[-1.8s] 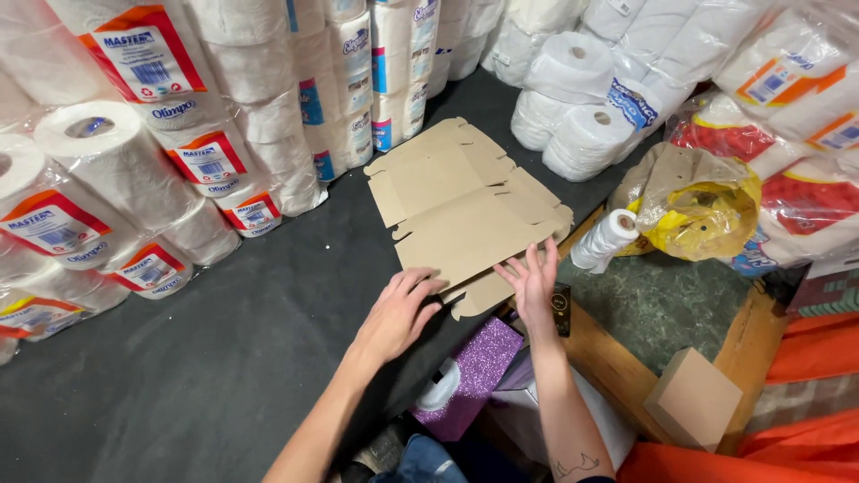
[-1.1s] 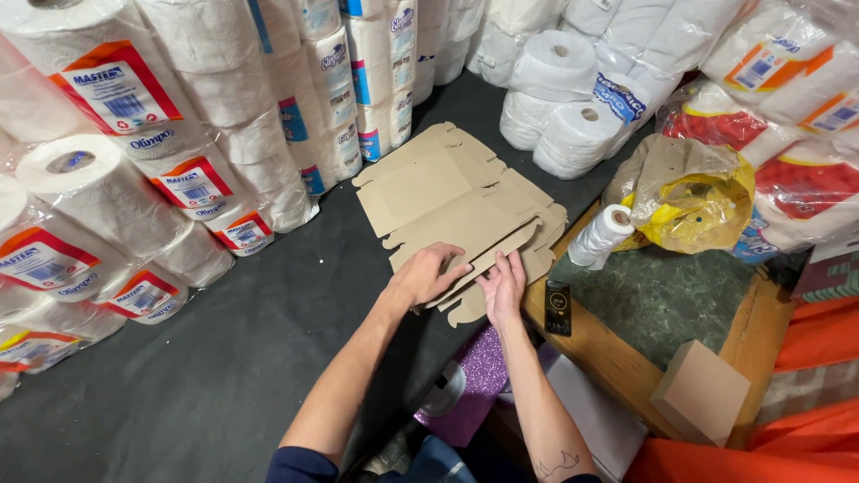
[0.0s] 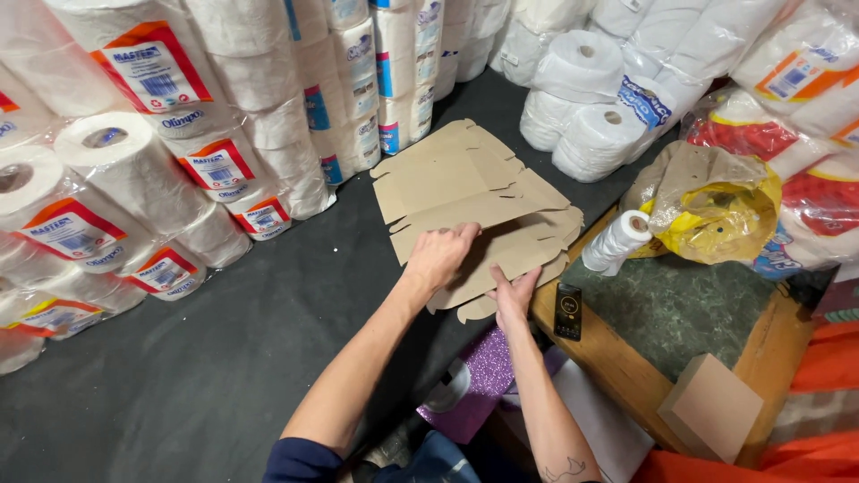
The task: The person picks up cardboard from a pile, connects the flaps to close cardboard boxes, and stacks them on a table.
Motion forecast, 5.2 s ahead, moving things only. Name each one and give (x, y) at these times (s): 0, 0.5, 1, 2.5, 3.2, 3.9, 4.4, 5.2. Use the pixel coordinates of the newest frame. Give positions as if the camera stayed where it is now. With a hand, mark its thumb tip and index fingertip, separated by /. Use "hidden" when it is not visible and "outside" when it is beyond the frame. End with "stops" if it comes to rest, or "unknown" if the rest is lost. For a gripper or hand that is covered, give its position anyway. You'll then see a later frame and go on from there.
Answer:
brown cardboard box blank: (459, 188) (298, 254) (261, 410) (202, 420) (198, 424) (218, 413) (218, 417) (204, 420)
left hand: (465, 249)/(470, 239) (192, 333)/(205, 322) outside (288, 420)/(290, 405) (244, 437)/(259, 422) (264, 329)/(246, 297) (257, 326)/(256, 319) (238, 329)/(248, 321)
right hand: (494, 266)/(535, 263) (501, 277)/(549, 264) (361, 361)/(364, 316) (313, 398)/(308, 400) (291, 362)/(288, 325) (284, 321)/(287, 284) (283, 302)/(274, 303) (268, 322)/(249, 310)

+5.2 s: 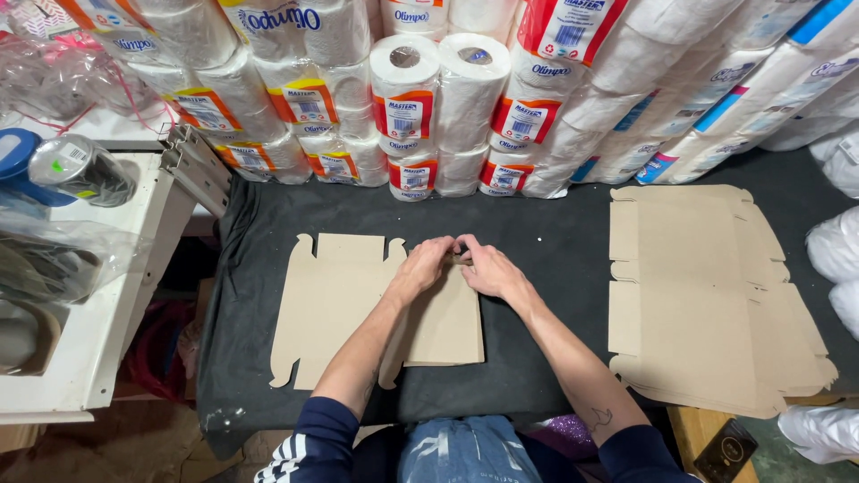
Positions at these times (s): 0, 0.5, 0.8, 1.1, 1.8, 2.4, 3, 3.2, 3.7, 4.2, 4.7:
left hand: (442, 257)/(454, 256) (453, 253)/(453, 258) (457, 256)/(455, 261) (435, 289)/(440, 270) (343, 384)/(345, 374) (354, 357)/(355, 357) (370, 365)/(374, 359) (374, 365)/(374, 360) (371, 365)/(370, 361) (372, 360)/(371, 364) (361, 368)/(366, 360)
right hand: (468, 268)/(458, 248) (475, 269)/(471, 244) (475, 258)/(468, 253) (475, 270)/(463, 252) (433, 367)/(421, 362) (408, 367)/(415, 365) (395, 358)/(403, 361) (398, 356)/(406, 360) (412, 352)/(414, 356) (406, 360)/(399, 356) (387, 367)/(366, 357)

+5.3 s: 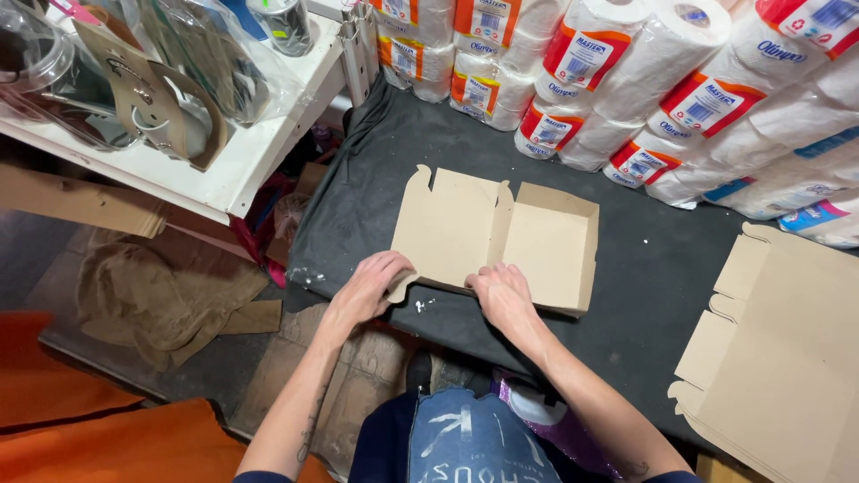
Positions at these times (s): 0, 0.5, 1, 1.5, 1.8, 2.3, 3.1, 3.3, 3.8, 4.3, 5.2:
brown cardboard box blank: (494, 239) (495, 236) (501, 237) (498, 229) (489, 227) (445, 234) (455, 246) (454, 245) (457, 237) (455, 235) (446, 231)
left hand: (395, 306)/(413, 272) (421, 287)/(421, 286) (435, 291)/(430, 288) (421, 271)/(431, 266) (424, 275)/(421, 273) (448, 317)/(447, 313) (462, 345)/(476, 318) (463, 337)/(471, 326) (480, 309)/(472, 309) (467, 312)/(468, 312) (444, 322)/(465, 310)
right hand: (483, 295)/(471, 290) (446, 290)/(451, 292) (465, 292)/(453, 277) (472, 304)/(468, 307) (476, 310)/(478, 305) (519, 295)/(498, 284) (497, 346)/(502, 331) (505, 344)/(512, 338) (500, 332)/(506, 330) (503, 326)/(505, 329) (477, 314)/(479, 316)

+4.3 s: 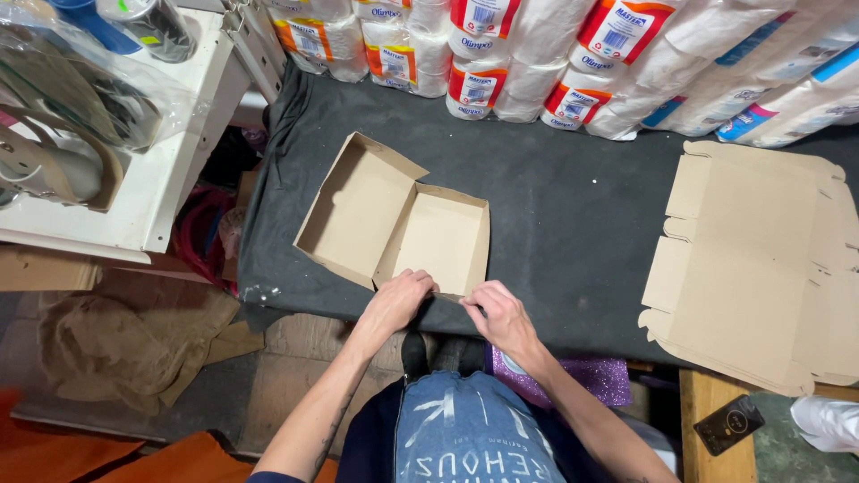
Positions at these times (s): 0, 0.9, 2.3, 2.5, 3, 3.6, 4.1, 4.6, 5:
brown cardboard box blank: (399, 223) (388, 221) (393, 221) (395, 221) (401, 215) (394, 222) (416, 219) (423, 219) (433, 225)
left hand: (429, 297)/(430, 297) (407, 313)/(423, 297) (390, 291)/(398, 287) (397, 294)/(403, 291) (390, 294)/(406, 287) (363, 272)/(346, 275) (406, 294)/(378, 262) (394, 281)/(384, 268) (391, 285)/(384, 264)
right hand: (465, 304)/(468, 306) (438, 297)/(441, 299) (424, 298)/(412, 272) (425, 295)/(414, 266) (425, 295)/(414, 261) (422, 299)/(412, 274) (421, 297)/(417, 269) (421, 299)/(415, 271) (419, 299)/(418, 283)

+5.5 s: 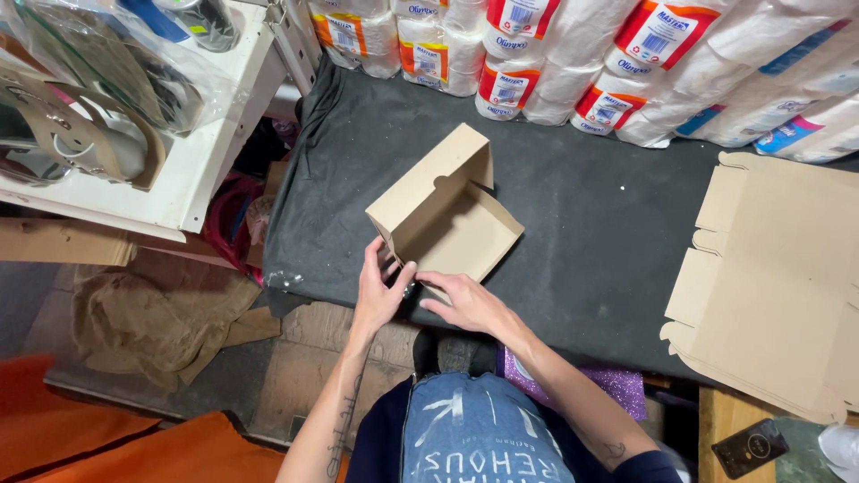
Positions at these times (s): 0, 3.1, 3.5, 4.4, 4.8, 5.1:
brown cardboard box blank: (444, 212) outside outside outside stops
brown cardboard box blank: (769, 282) (769, 282) (769, 282) (769, 282) (762, 283) (793, 272)
right hand: (427, 299)/(416, 276) outside outside (825, 364)/outside (822, 364)/outside outside

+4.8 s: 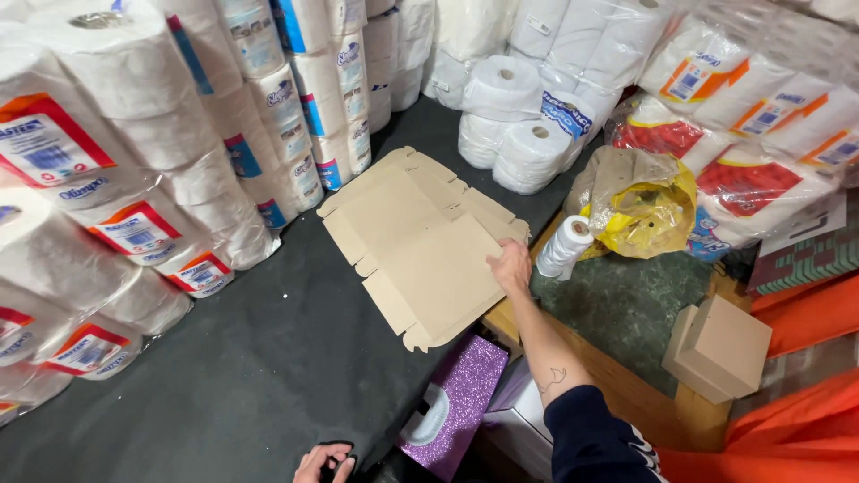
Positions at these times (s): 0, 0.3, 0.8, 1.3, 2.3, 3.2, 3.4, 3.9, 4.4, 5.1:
brown cardboard box blank: (419, 255) (409, 247) (324, 255) (303, 318) (244, 439) outside (187, 482) (187, 470) outside (171, 479)
left hand: (351, 457)/(350, 447) (343, 459)/(342, 449) (334, 397)/(331, 373) (300, 366)/(308, 351) outside outside outside outside (265, 478)/outside outside
right hand: (484, 261)/(502, 239) (486, 228)/(491, 220) (378, 284)/(385, 269) (349, 377)/(345, 348) (487, 253)/(495, 240) (327, 468)/outside (326, 465)/(324, 480) outside/(325, 482) (314, 480)/(313, 479) (297, 464)/(290, 459)

